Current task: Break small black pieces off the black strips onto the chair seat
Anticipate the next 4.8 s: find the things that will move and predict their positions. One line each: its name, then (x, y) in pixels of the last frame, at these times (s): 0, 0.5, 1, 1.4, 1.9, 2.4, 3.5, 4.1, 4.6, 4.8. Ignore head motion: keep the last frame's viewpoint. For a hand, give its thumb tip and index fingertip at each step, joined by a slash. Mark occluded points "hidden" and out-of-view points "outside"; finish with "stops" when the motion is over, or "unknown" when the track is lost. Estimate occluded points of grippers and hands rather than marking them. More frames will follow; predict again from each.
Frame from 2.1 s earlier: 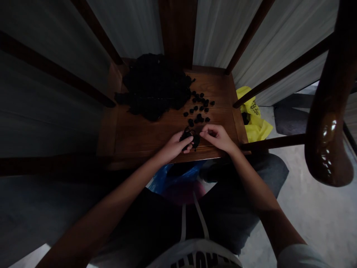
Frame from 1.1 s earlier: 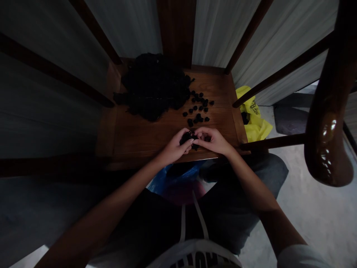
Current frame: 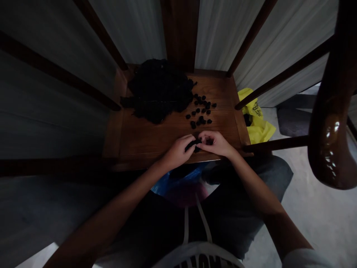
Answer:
black perforated strip: (192, 144) (194, 144) (194, 143) (195, 144) (195, 142) (194, 141) (193, 141) (193, 139) (188, 135) (191, 139)
left hand: (194, 144)/(197, 147) (197, 146)/(199, 147) (196, 145)/(200, 146) (196, 144)/(199, 145) (196, 142)/(197, 145) (200, 143)/(199, 145) (195, 143)/(196, 146) (196, 140)/(195, 139) (185, 134)/(187, 129) (190, 139)/(191, 134)
right hand: (197, 147)/(199, 143) (199, 143)/(198, 147) (199, 143)/(199, 147) (200, 144)/(201, 146) (201, 143)/(200, 144) (201, 143)/(202, 145) (199, 144)/(200, 145) (199, 141)/(201, 145) (200, 141)/(205, 146) (199, 146)/(203, 150)

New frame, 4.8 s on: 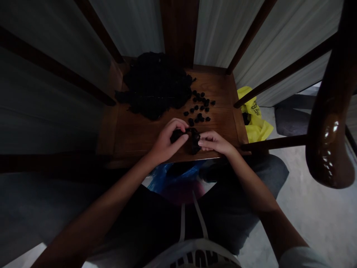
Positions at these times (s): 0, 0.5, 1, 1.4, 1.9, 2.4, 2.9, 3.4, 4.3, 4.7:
black perforated strip: (189, 137) (193, 147) (193, 148) (193, 148) (187, 143) (189, 143) (181, 137) (180, 139) (181, 140) (184, 141)
left hand: (188, 137)/(189, 132) (196, 146)/(191, 152) (195, 144)/(191, 154) (194, 144)/(189, 154) (190, 143)/(185, 150) (191, 143)/(188, 149) (187, 136)/(187, 133) (187, 136)/(191, 136) (192, 138)/(193, 140) (192, 139)/(193, 143)
right hand: (197, 144)/(201, 148) (197, 144)/(199, 147) (197, 145)/(199, 149) (197, 145)/(199, 148) (193, 145)/(193, 144) (193, 143)/(194, 146) (193, 138)/(195, 139) (194, 137)/(195, 138) (193, 142)/(197, 145) (194, 142)/(198, 145)

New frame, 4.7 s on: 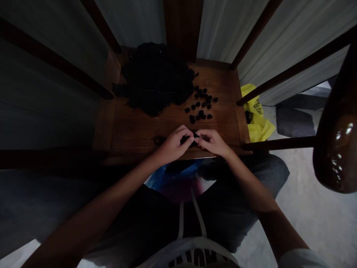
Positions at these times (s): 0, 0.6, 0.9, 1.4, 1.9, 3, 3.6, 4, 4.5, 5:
black perforated strip: (185, 139) (185, 139) (187, 138) (186, 139) (190, 143) (189, 140) (188, 140) (181, 133) (186, 136) (187, 134)
left hand: (193, 137)/(194, 141) (192, 137)/(193, 140) (196, 138)/(195, 132) (192, 138)/(189, 147) (195, 144)/(190, 151) (198, 143)/(198, 144) (193, 142)/(190, 152) (190, 135)/(184, 144) (192, 131)/(195, 138) (194, 131)/(190, 136)
right hand: (195, 141)/(199, 144) (198, 140)/(195, 143) (193, 143)/(191, 140) (193, 142)/(193, 138) (198, 144)/(201, 148) (198, 140)/(197, 138) (196, 143)/(197, 148) (208, 134)/(211, 140) (201, 127)/(203, 120) (203, 125)/(206, 129)

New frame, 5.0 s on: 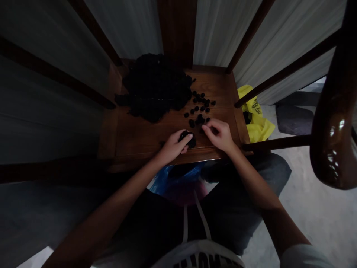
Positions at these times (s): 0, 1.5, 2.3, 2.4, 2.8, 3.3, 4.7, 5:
black perforated strip: (187, 138) (188, 138) (189, 141) (189, 141) (189, 140) (189, 138) (183, 134) (183, 132)
left hand: (194, 135)/(190, 140) (195, 141)/(195, 139) (193, 144)/(191, 148) (193, 144)/(191, 148) (190, 142)/(189, 146) (198, 143)/(197, 140) (192, 132)/(191, 140) (189, 129)/(193, 136)
right hand: (202, 129)/(206, 133) (194, 142)/(197, 141) (197, 143)/(198, 145) (198, 143)/(198, 146) (202, 144)/(201, 149) (196, 143)/(198, 145) (198, 139)/(196, 137) (198, 139)/(196, 135)

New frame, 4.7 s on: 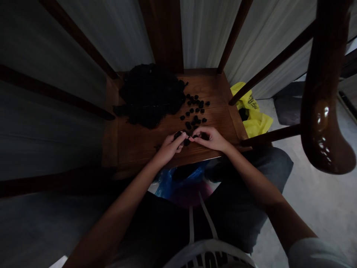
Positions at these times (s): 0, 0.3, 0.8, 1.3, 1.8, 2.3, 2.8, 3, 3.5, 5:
black perforated strip: (180, 136) (179, 134) (179, 134) (183, 136) (183, 136) (186, 141) (186, 140) (185, 138) (187, 142) (187, 147)
left hand: (187, 134)/(189, 141) (185, 131)/(189, 138) (189, 135)/(190, 134) (191, 140)/(188, 136) (189, 139)/(186, 143) (191, 144)/(190, 145) (190, 143)/(191, 144) (188, 141)/(190, 145) (196, 145)/(193, 148) (194, 153)/(197, 140)
right hand: (194, 140)/(193, 138) (195, 139)/(193, 136) (197, 133)/(194, 127) (194, 138)/(198, 141) (192, 142)/(196, 144) (195, 144)/(196, 146) (194, 142)/(192, 147) (193, 142)/(193, 147) (194, 147)/(195, 151) (191, 152)/(198, 152)

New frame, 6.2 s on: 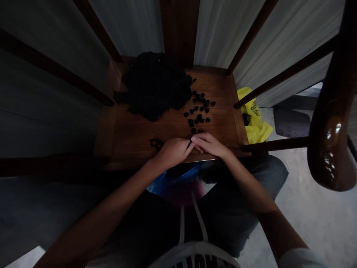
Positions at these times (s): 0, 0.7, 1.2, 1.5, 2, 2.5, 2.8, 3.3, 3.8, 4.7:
black perforated strip: (187, 144) (177, 141) (199, 146) (186, 146) (194, 147) (194, 147) (194, 147) (194, 147) (194, 147) hidden
bunch of small black pieces: (199, 110) (199, 110) (199, 110) (201, 109) (199, 108) (202, 107) (203, 107) (208, 98) (210, 108) (205, 105)
left hand: (196, 144)/(193, 148) (193, 132)/(185, 143) (200, 133)/(209, 147) (187, 126)/(201, 134) (188, 138)/(186, 119) (182, 127)/(191, 117) (197, 125)/(194, 108) (209, 101)/(210, 97) (197, 106)/(203, 103) (168, 114)/(169, 109)
right hand: (192, 139)/(197, 149) (205, 129)/(209, 140) (204, 128)/(203, 123) (200, 132)/(201, 115) (193, 120)/(204, 99) (217, 94)/(214, 90) (216, 106)/(216, 98) (213, 94)/(206, 94) (230, 105)/(224, 100) (190, 123)/(189, 114)

